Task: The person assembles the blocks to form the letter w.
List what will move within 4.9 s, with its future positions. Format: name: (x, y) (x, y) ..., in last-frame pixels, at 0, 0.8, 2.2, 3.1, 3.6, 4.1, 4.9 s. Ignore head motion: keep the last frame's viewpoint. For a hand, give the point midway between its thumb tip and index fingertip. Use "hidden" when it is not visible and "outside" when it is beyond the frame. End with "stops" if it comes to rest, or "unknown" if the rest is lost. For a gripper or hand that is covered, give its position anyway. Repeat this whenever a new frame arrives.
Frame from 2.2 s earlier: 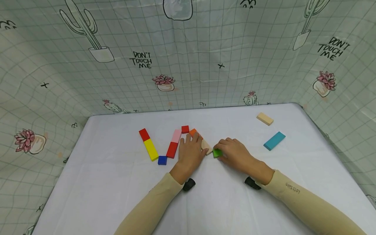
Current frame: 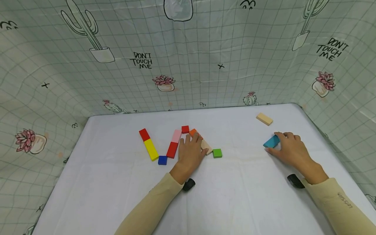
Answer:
long teal block: (273, 141) (253, 139) (227, 141) stops
right hand: (272, 141) (252, 140) (227, 142) (226, 143) (244, 129) (259, 123) (263, 121)

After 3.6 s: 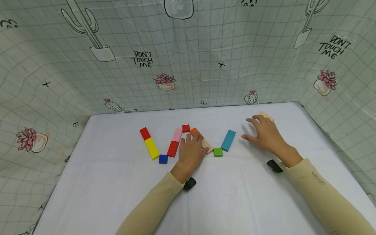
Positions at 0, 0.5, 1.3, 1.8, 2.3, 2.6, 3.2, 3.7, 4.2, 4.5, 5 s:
short plain wooden block: (267, 116) (267, 116) (265, 118) (265, 118) (265, 118) (266, 121) (264, 122) (253, 125) (244, 126) (242, 125) (238, 125)
right hand: (245, 128) (260, 122) (264, 120) (265, 119) (265, 118) (264, 120) (263, 123) (253, 126) (245, 127) (242, 127) (239, 126)

